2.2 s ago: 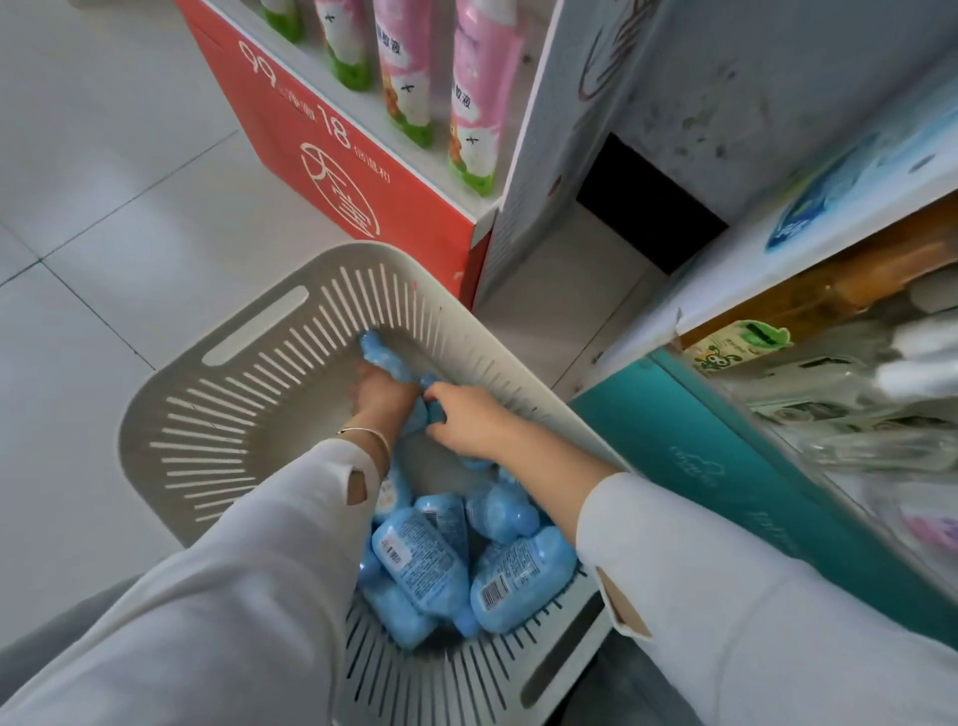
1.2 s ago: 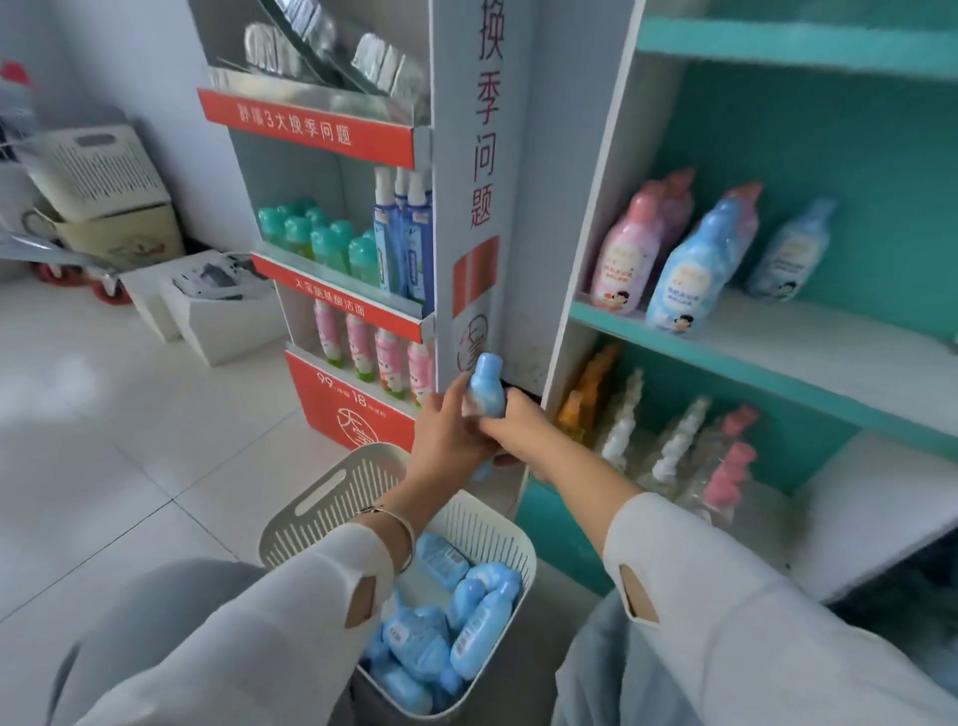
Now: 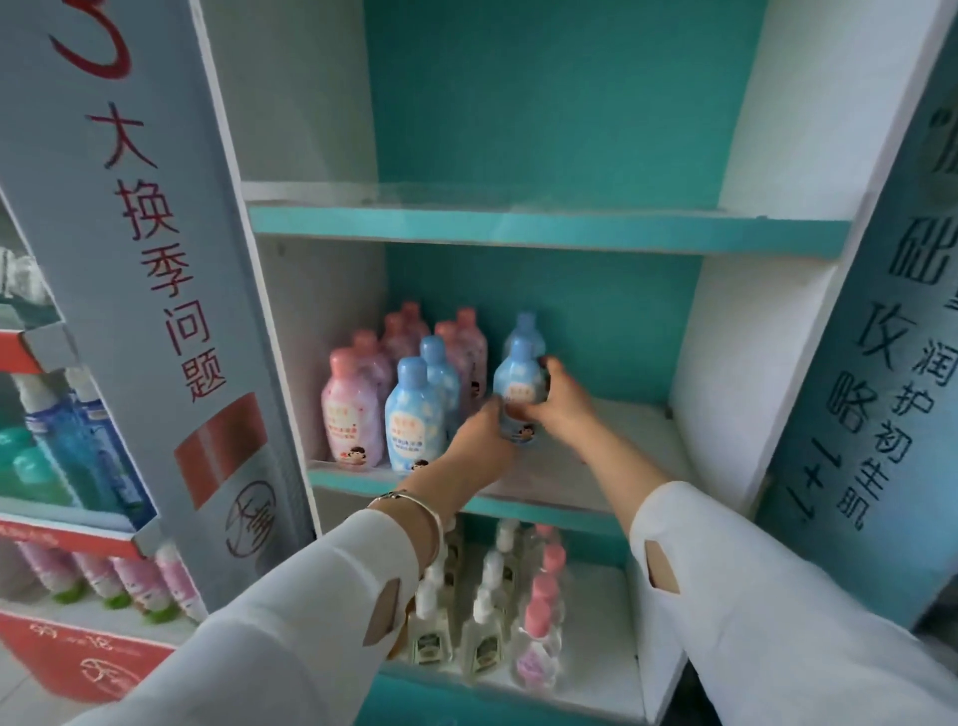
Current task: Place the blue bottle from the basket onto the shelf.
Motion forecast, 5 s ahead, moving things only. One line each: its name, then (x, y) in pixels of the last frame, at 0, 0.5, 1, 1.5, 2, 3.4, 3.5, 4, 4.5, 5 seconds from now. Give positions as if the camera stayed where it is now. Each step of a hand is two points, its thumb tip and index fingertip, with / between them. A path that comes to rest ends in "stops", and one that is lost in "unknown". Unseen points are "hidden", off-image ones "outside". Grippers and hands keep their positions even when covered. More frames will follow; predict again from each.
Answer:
blue baby wash bottle: outside outside outside outside outside (173, 711) (179, 674) (213, 513) (374, 419) (536, 400)
left hand: (509, 432)/(506, 403) (511, 417)/(506, 394) (396, 485)/(408, 465) outside outside outside/(155, 691) outside/(160, 657) (239, 571)/(206, 491) (380, 434)/(343, 399) (493, 446)/(491, 390)
right hand: (503, 404)/(527, 363) (497, 394)/(516, 368) (427, 486)/(420, 460) outside/(202, 725) outside outside/(175, 678) (157, 679)/(183, 634) (190, 454)/(228, 474) (377, 395)/(385, 390) (522, 393)/(543, 372)

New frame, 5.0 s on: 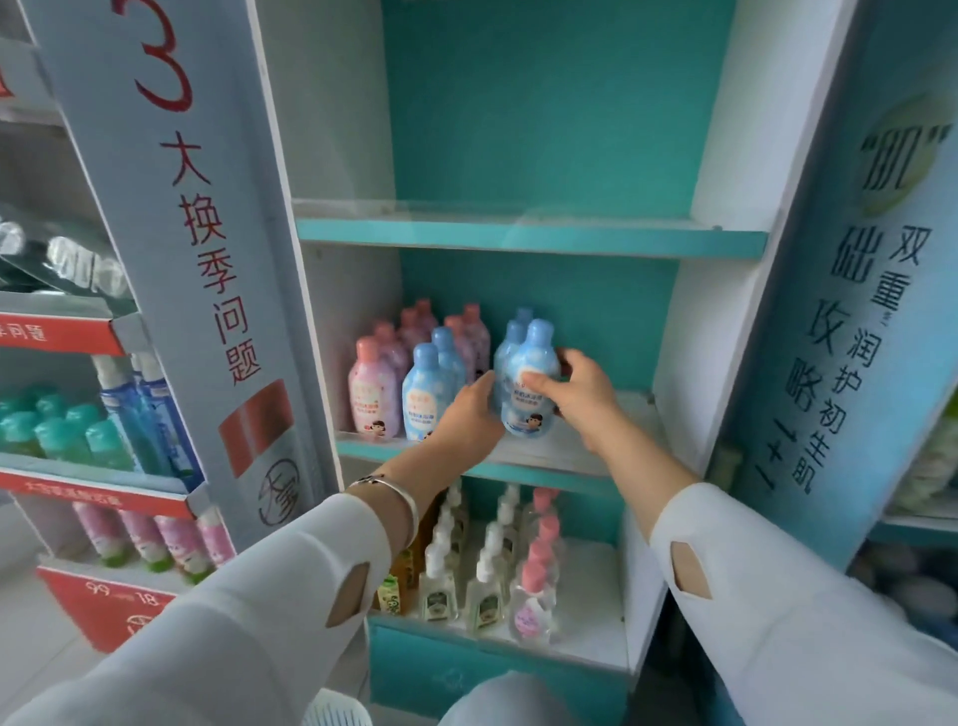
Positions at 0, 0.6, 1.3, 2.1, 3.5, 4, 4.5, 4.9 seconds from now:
blue baby wash bottle: (530, 380) (506, 382) stops
blue baby wash bottle: outside outside outside outside (219, 662) (266, 535) (385, 424) (480, 402)
left hand: (493, 416)/(492, 371) (503, 419)/(482, 367) (327, 519)/(341, 496) (189, 721)/(217, 698) (206, 628)/(216, 606) (207, 500)/(227, 484) (414, 500)/(363, 443) (478, 418)/(464, 398)
right hand: (517, 374)/(536, 357) (499, 412)/(521, 387) (356, 517)/(351, 498) (263, 689)/(264, 671) (219, 702)/(236, 635) (233, 559)/(251, 521) (347, 438)/(392, 422) (493, 377)/(472, 391)

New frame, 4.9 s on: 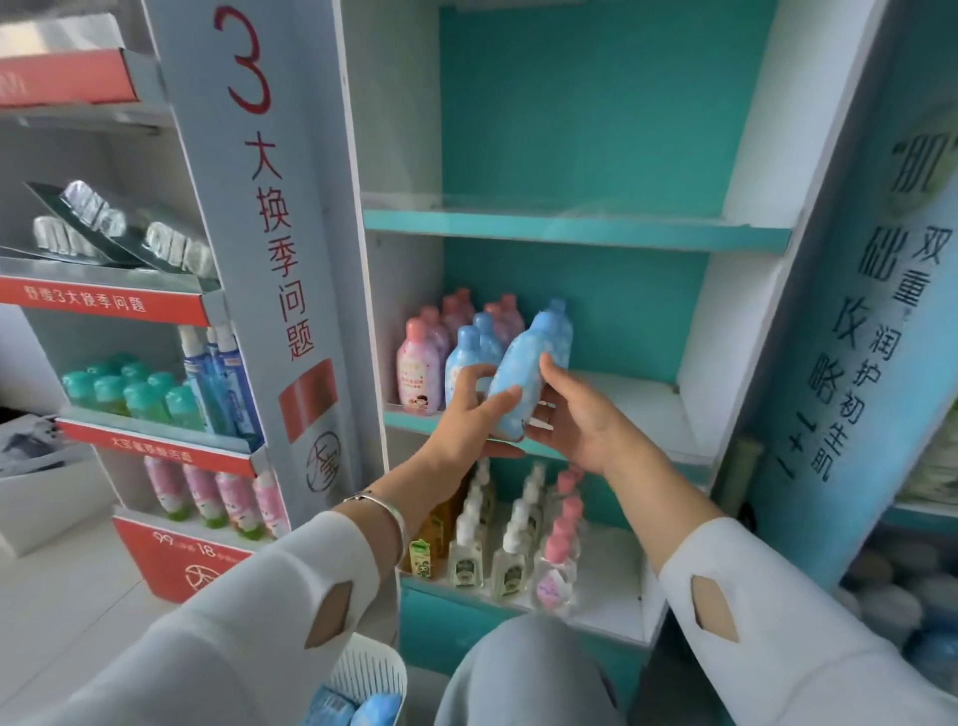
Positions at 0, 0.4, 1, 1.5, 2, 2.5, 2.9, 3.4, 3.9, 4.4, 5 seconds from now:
blue baby wash bottle: (518, 379) (550, 365) (535, 386) (529, 385) stops
blue baby wash bottle: outside outside outside outside outside outside outside outside outside (251, 614) (344, 452)
left hand: (519, 388)/(505, 372) (510, 396)/(523, 355) (511, 416)/(508, 365) (505, 423)/(508, 376) (308, 554)/(325, 542) (262, 649)/(279, 639) outside outside outside (271, 603)/(253, 602) (370, 454)/(345, 435)
right hand: (533, 354)/(512, 367) (534, 363)/(566, 343) (520, 396)/(557, 375) (523, 394)/(557, 374) (374, 554)/(375, 529) (295, 644)/(298, 627) (289, 716)/(294, 706) outside (297, 709)/(302, 703) (300, 601)/(308, 591) (333, 487)/(352, 448)

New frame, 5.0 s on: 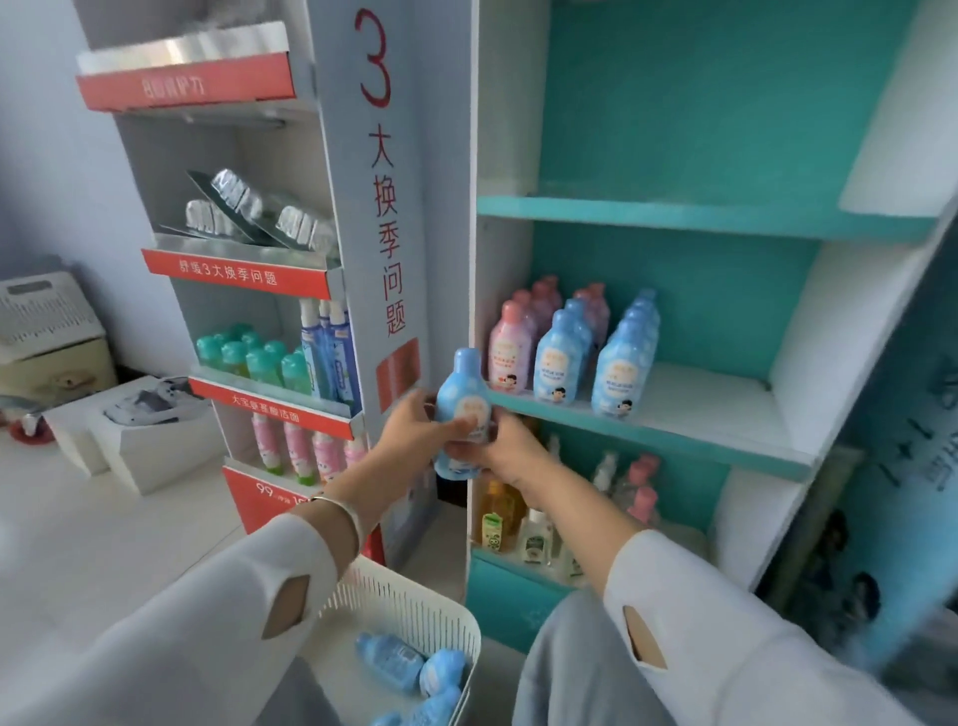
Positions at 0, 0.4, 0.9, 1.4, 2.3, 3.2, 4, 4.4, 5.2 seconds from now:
blue baby wash bottle: (463, 413) (659, 344) (713, 330) (691, 331) stops
blue baby wash bottle: outside outside outside outside outside outside (431, 713) (396, 584) (483, 379)
left hand: (479, 420)/(453, 402) (664, 375)/(643, 343) (694, 369)/(706, 344) (674, 357)/(686, 363) (563, 407)/(564, 395) (403, 636)/(409, 631) outside/(420, 682) (416, 589)/(390, 567) (510, 409)/(469, 364)
right hand: (445, 445)/(458, 414) (622, 376)/(656, 363) (677, 349)/(715, 351) (663, 351)/(701, 344) (575, 407)/(572, 407) (414, 592)/(413, 586) (422, 609)/(418, 613) (409, 565)/(420, 566) (498, 363)/(491, 372)

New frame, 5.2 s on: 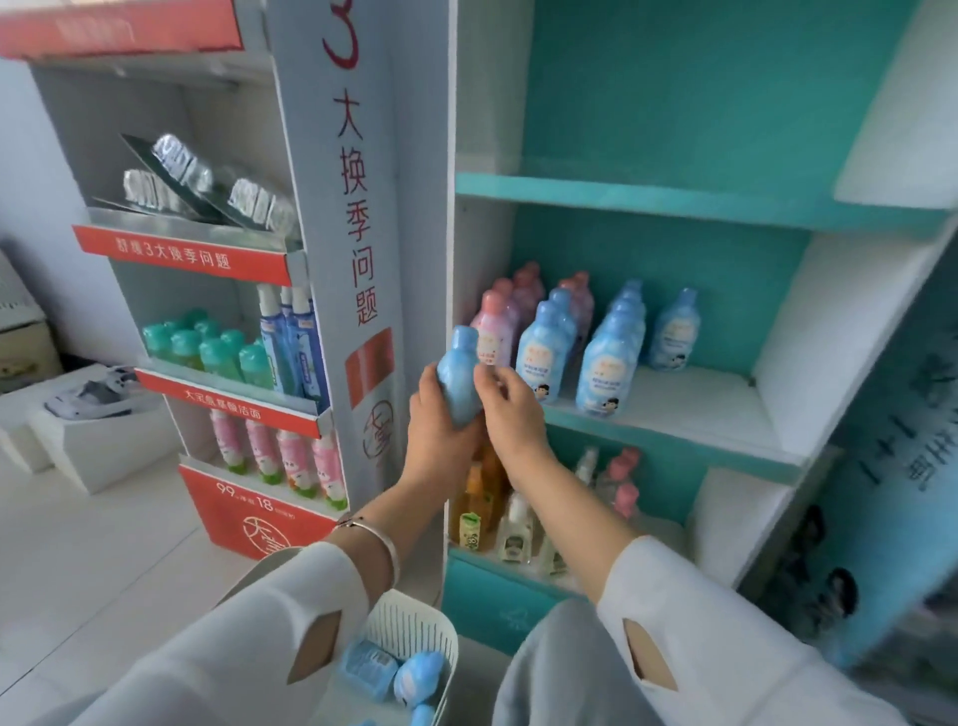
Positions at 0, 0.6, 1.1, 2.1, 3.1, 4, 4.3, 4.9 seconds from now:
blue baby wash bottle: (461, 379) (663, 364) (701, 349) (673, 338) stops
blue baby wash bottle: outside outside outside outside outside outside outside (344, 598)
left hand: (491, 411)/(446, 361) (674, 358)/(650, 340) (689, 379)/(688, 350) (628, 388)/(634, 377) (304, 618)/(308, 628) outside outside/(322, 708) (328, 629)/(341, 576)
right hand: (478, 361)/(470, 370) (656, 383)/(643, 365) (677, 360)/(709, 349) (642, 383)/(640, 381) (353, 624)/(353, 619) (333, 692)/(335, 694) (342, 677)/(343, 678) (362, 563)/(360, 556)

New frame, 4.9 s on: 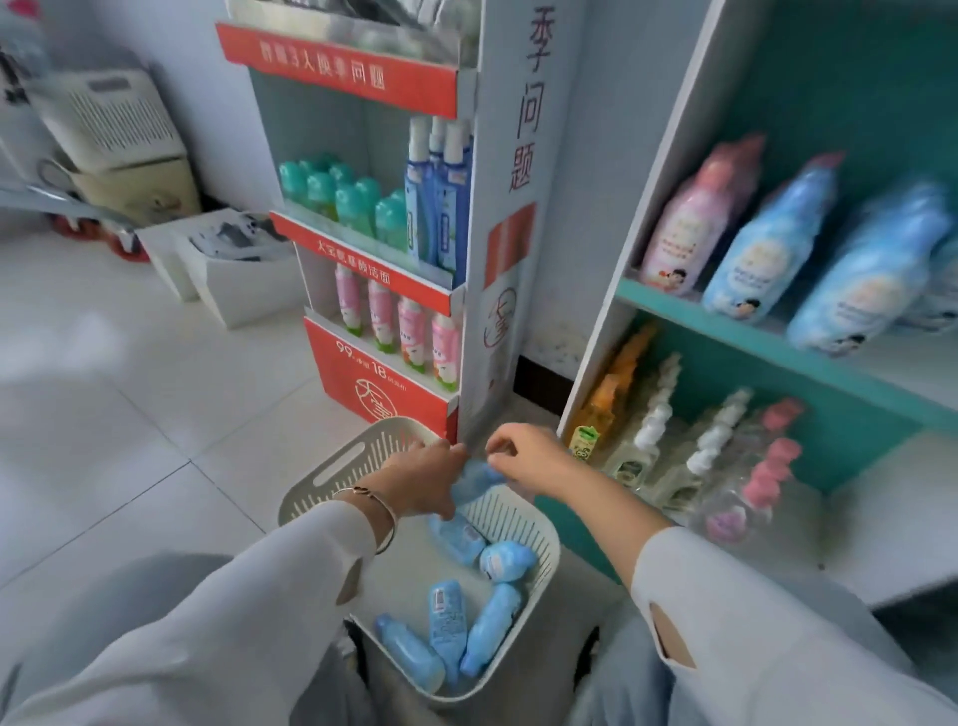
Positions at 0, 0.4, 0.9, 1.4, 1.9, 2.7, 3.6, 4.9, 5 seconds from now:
blue baby wash bottle: (467, 484) (535, 367) (678, 299) (814, 297) outside outside hidden hidden hidden
blue baby wash bottle: (446, 623) (446, 623) (446, 623) (446, 623) (446, 623) (446, 623) (446, 623) (440, 560) (448, 539)
left hand: (447, 507)/(461, 460) (534, 405)/(525, 334) (704, 304)/(669, 239) (795, 282)/(794, 221) outside outside (451, 487)/(457, 477) (421, 566)/(434, 530) (427, 546)/(436, 509)
right hand: (489, 454)/(484, 447) (550, 354)/(557, 338) (695, 295)/(655, 292) (782, 305)/(785, 280) outside outside (500, 486)/(495, 480) (472, 523)/(470, 519) (476, 511)/(474, 508)

